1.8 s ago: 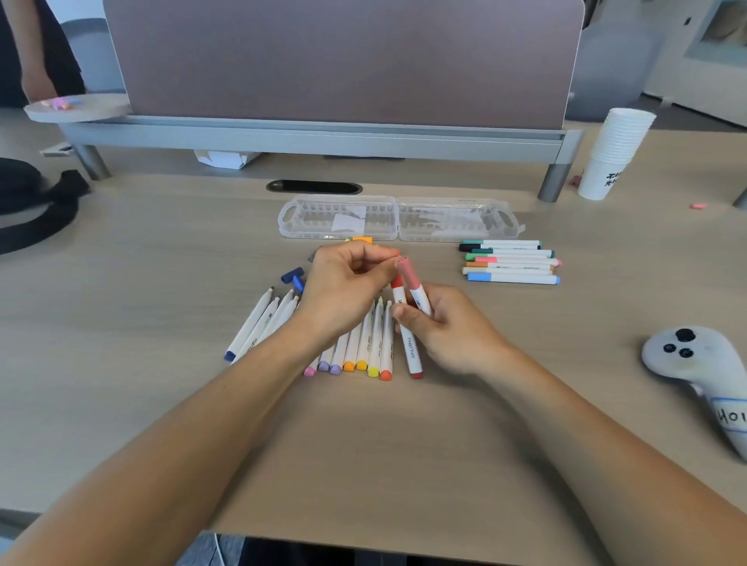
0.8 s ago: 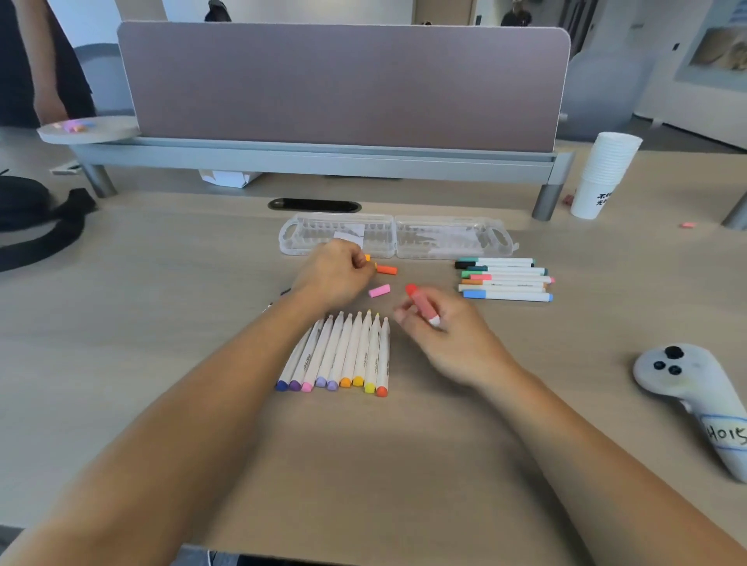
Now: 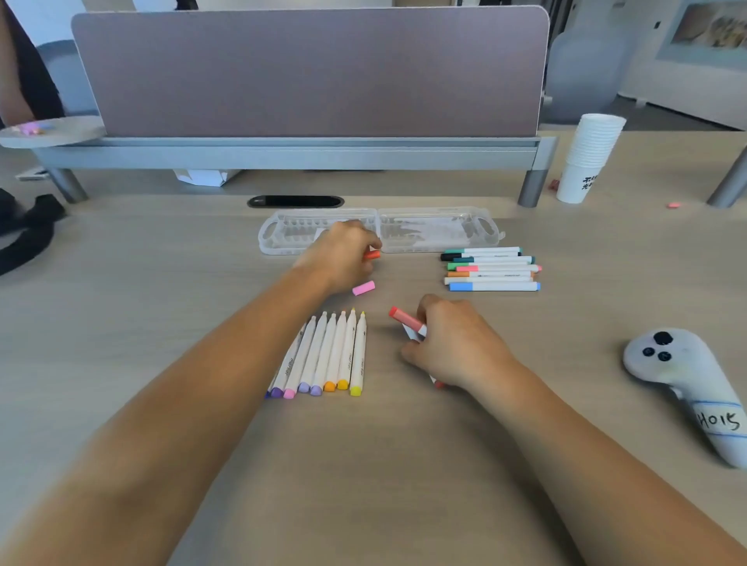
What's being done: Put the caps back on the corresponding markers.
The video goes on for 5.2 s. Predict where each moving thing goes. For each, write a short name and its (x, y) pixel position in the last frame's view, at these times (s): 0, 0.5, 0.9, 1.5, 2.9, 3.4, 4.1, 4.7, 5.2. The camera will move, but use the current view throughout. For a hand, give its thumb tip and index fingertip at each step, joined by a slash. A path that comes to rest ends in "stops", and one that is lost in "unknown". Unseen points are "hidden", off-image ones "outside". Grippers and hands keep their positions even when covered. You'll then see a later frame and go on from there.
white marker with red cap: (396, 290) (397, 291) (380, 305) (378, 308) (442, 276) hidden hidden hidden hidden
white marker with dusty pink cap: (425, 331) (423, 320) (410, 332) (407, 336) (436, 313) (385, 352) (405, 331) (417, 323) (416, 328)
white marker with red-orange end: (418, 342) (396, 317) (380, 333) (377, 329) (422, 314) hidden hidden hidden hidden
red-orange cap: (372, 254) (336, 300) (331, 288) (348, 295) (430, 275) (355, 338) (386, 318) (392, 302) (386, 302)
white marker with lemon yellow end: (358, 354) (358, 354) (358, 354) (358, 354) (358, 354) (358, 354) (393, 345) (398, 327) (391, 320)
lemon yellow cap: (328, 262) (328, 262) (328, 262) (328, 262) (328, 262) (328, 262) hidden hidden (318, 273)
left hand: (364, 259)/(376, 247) (334, 302)/(345, 297) (328, 275)/(331, 269) (343, 279)/(346, 289) (288, 259)/(290, 279) (333, 240)/(321, 244) (333, 261)/(323, 246) (327, 269)/(339, 264) (311, 283)/(322, 273)
right hand: (409, 339)/(421, 326) (399, 317)/(415, 327) (384, 329)/(384, 339) (374, 325)/(396, 346) (402, 281)/(417, 296) (352, 352)/(354, 347) (392, 346)/(405, 334) (399, 331)/(415, 332) (395, 327)/(403, 330)

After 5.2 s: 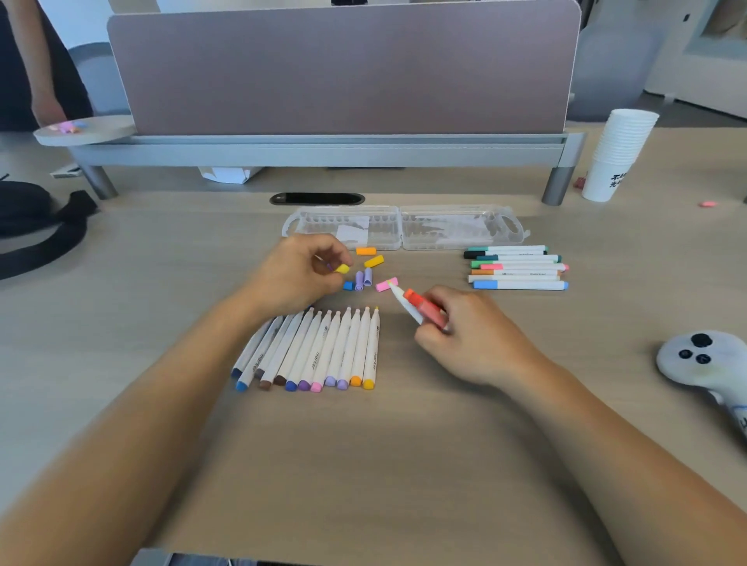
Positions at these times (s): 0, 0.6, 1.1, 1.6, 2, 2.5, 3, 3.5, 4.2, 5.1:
white marker with red cap: hidden (409, 318) (406, 316) (418, 303) (453, 322) (474, 341) (486, 308) (502, 305) (525, 300) (525, 300)
white marker with dusty pink cap: (445, 324) (432, 338) (424, 332) (433, 318) (459, 329) (494, 351) (492, 317) (532, 307) stops
white marker with red-orange end: hidden hidden hidden hidden hidden (476, 335) (489, 305) (503, 301) (521, 295) (521, 295)
red-orange cap: (413, 298) (391, 314) (389, 311) (407, 298) (446, 321) (449, 343) (483, 307) (478, 293) stops
white marker with lemon yellow end: (418, 316) (389, 325) (390, 320) (405, 311) (439, 317) (476, 323) (494, 298) (504, 295) (519, 290) (519, 290)
lemon yellow cap: (343, 268) (344, 278) (374, 300) (389, 296) (429, 316) (438, 325) (480, 298) (480, 292) (479, 284) (479, 284)
white marker with golden yellow end: (372, 348) (372, 348) (372, 348) (372, 348) (372, 348) (372, 348) (372, 348) (372, 348) (404, 341) (453, 298)
golden yellow cap: (373, 261) (373, 261) (373, 261) (373, 261) (373, 261) (373, 261) (373, 261) (373, 261) (373, 261) (388, 249)
left hand: (337, 278)/(348, 269) (335, 265)/(339, 264) (370, 278)/(371, 285) (383, 280)/(378, 283) (440, 335)/(458, 303) (437, 347)/(447, 309) (469, 303)/(478, 295) (426, 278)/(440, 280) (332, 273)/(342, 268) (383, 259)/(392, 249)
right hand: (422, 323)/(430, 327) (395, 332)/(399, 337) (389, 327)/(401, 328) (410, 317)/(411, 310) (453, 332)/(447, 316) (493, 345)/(484, 316) (504, 313)/(501, 303) (482, 301)/(463, 288) (399, 330)/(401, 325) (450, 299)/(437, 298)

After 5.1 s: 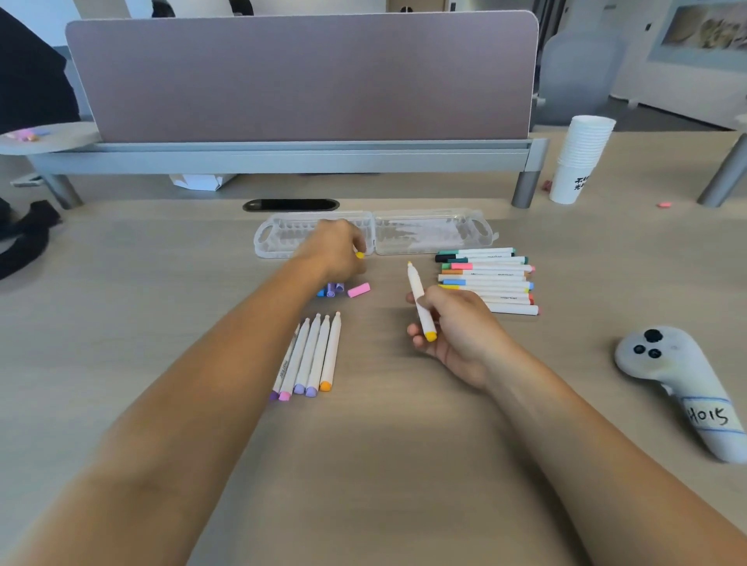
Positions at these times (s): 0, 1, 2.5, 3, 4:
white marker with golden yellow end: (421, 302) (377, 339) (433, 324) stops
golden yellow cap: (360, 254) (339, 330) (441, 279) (450, 275) (441, 277)
white marker with orange end: (331, 351) (331, 351) (411, 305) (420, 300) (414, 304)
left hand: (355, 265)/(363, 255) (343, 332)/(350, 323) (407, 312)/(396, 329) (328, 252)/(349, 243) (325, 254)/(334, 249)
right hand: (418, 303)/(406, 302) (365, 335)/(376, 350) (406, 281)/(388, 300) (419, 275)/(402, 291) (409, 279)/(395, 298)

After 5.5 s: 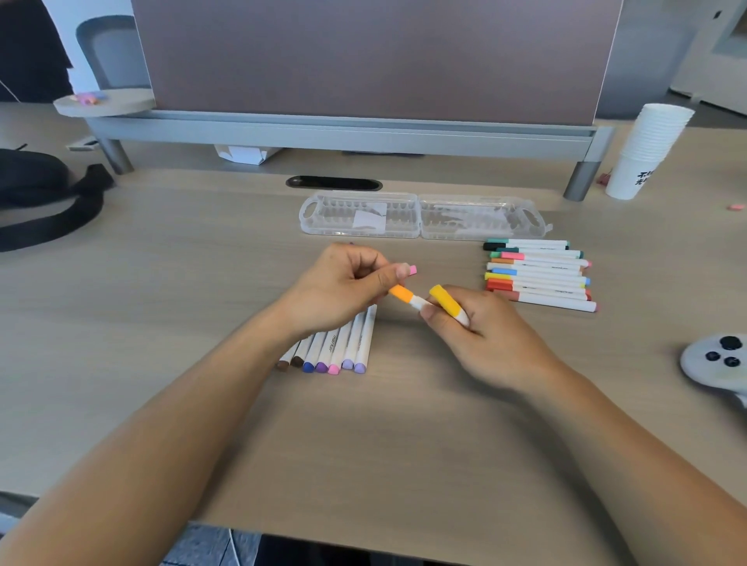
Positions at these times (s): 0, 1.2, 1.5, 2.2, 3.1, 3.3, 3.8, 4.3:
white marker with golden yellow end: (465, 321) (471, 315) (457, 316) (493, 313) (497, 316) (498, 317) (487, 311) (464, 320)
golden yellow cap: (445, 300) (478, 280) (454, 291) (505, 269) (498, 267) (498, 268) (481, 275) (457, 297)
white marker with orange end: (427, 309) (414, 326) (429, 314) (483, 309) (487, 312) (488, 313) (477, 303) (451, 312)
orange cap: (402, 293) (416, 291) (418, 280) (500, 262) (494, 263) (495, 264) (477, 265) (443, 289)
white marker with lavender end: (366, 336) (366, 336) (370, 336) (377, 335) (449, 302) (450, 302) (440, 302) (416, 323)
lavender cap: (376, 267) (376, 267) (376, 267) (376, 267) (376, 267) (379, 265) (406, 246) (400, 256)
left hand: (410, 266)/(397, 291) (427, 264)/(421, 292) (429, 237)/(426, 276) (384, 315)/(359, 323) (388, 276)/(382, 264) (386, 270)/(384, 268) (404, 257)/(413, 239) (398, 254)/(394, 241)
right hand: (423, 303)/(441, 331) (439, 283)/(419, 290) (411, 301)/(404, 303) (466, 257)/(462, 294) (446, 273)/(449, 285) (447, 275)/(448, 287) (436, 278)/(433, 287) (411, 306)/(403, 298)

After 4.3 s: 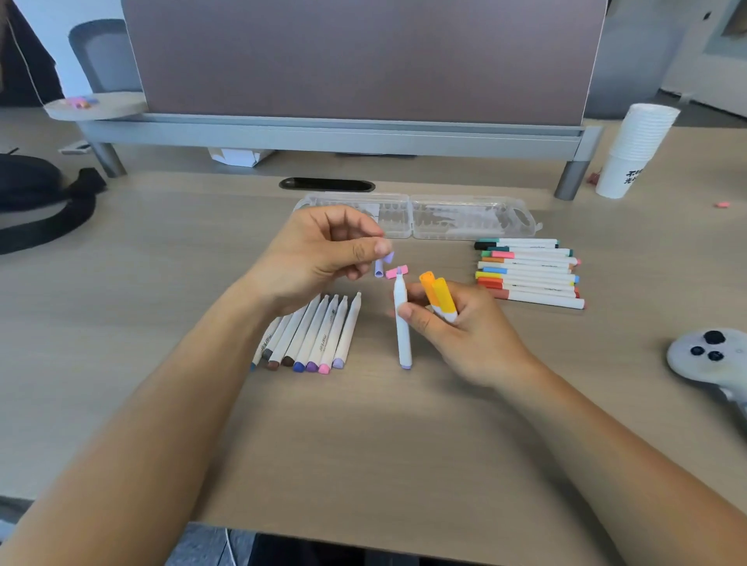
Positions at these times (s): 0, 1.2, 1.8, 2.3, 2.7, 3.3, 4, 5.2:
white marker with golden yellow end: (452, 317) (451, 318) (451, 315) (451, 310) (467, 296) (491, 300) (475, 303) (476, 300)
golden yellow cap: (445, 295) (446, 297) (445, 292) (450, 287) (471, 269) (503, 265) (482, 279) (482, 281)
white marker with orange end: (439, 310) (439, 312) (438, 308) (441, 297) (463, 294) (496, 291) (458, 299) (456, 295)
orange cap: (430, 287) (430, 289) (429, 284) (439, 269) (480, 255) (512, 238) (462, 258) (461, 259)
white marker with lavender end: (403, 321) (400, 319) (401, 314) (423, 299) (456, 292) (477, 298) (464, 296) (464, 296)
lavender cap: (388, 256) (389, 263) (409, 280) (427, 252) (464, 257) (492, 252) (471, 273) (471, 274)
white marker with periwinkle end: (348, 331) (348, 331) (348, 331) (348, 331) (349, 331) (412, 294) (434, 291) (434, 294)
periwinkle cap: (378, 268) (378, 268) (378, 268) (378, 268) (378, 268) (378, 268) (378, 268) (386, 223)
left hand: (386, 253)/(382, 241) (405, 287)/(401, 254) (422, 257)/(434, 269) (385, 223)/(396, 251) (360, 300)/(338, 304) (414, 279)/(400, 300) (431, 288)/(428, 294) (387, 229)/(392, 221)
right hand: (400, 305)/(392, 297) (395, 312)/(397, 310) (398, 303)/(401, 304) (418, 284)/(414, 299) (447, 295)/(453, 292) (455, 259)/(463, 279) (433, 268)/(427, 292) (431, 270)/(429, 292)

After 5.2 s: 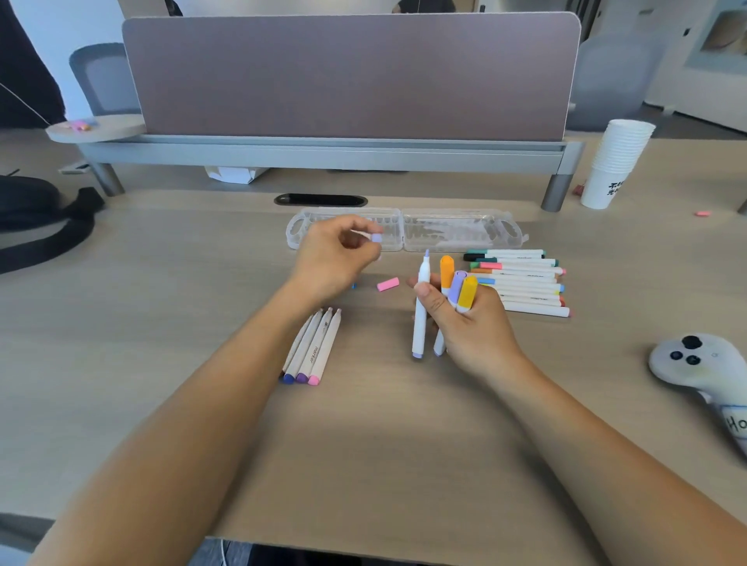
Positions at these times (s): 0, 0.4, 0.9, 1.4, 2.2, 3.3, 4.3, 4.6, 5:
white marker with golden yellow end: (462, 310) (451, 320) (448, 324) (448, 326) (454, 321) (507, 337) (524, 335) stops
golden yellow cap: (468, 292) (455, 304) (450, 307) (451, 309) (461, 297) hidden (552, 339) stops
white marker with orange end: (444, 306) (432, 313) (428, 311) (432, 308) (437, 318) hidden (525, 314) stops
orange cap: (447, 271) (429, 286) (423, 292) (431, 287) (443, 272) hidden (555, 318) stops
white marker with lavender end: (451, 307) (440, 317) (437, 320) (437, 323) (444, 316) hidden (523, 328) stops
lavender cap: (456, 286) (444, 299) (438, 303) (439, 305) (450, 284) hidden (548, 331) stops
white marker with periwinkle end: (421, 306) (407, 318) (404, 323) (403, 328) (426, 316) hidden (526, 321) stops
periwinkle cap: (376, 238) (402, 243) (406, 272) (415, 272) (432, 271) hidden (554, 325) stops
white marker with bright pink end: (327, 347) (327, 347) (327, 347) hidden hidden hidden (333, 355) (402, 321) (425, 309)
left hand: (376, 244)/(381, 236) (399, 247)/(400, 225) (409, 265)/(411, 254) (420, 269)/(423, 268) (434, 289)/(448, 235) (485, 328)/(481, 303) (351, 327)/(334, 324) (415, 300)/(394, 295) (409, 256)/(402, 273)
right hand: (418, 282)/(418, 303) (407, 298)/(397, 294) (397, 303)/(395, 309) (398, 307)/(402, 316) (416, 294)/(416, 339) (513, 310)/(508, 307) (403, 315)/(394, 320) (416, 311)/(394, 312) (423, 307)/(412, 299)

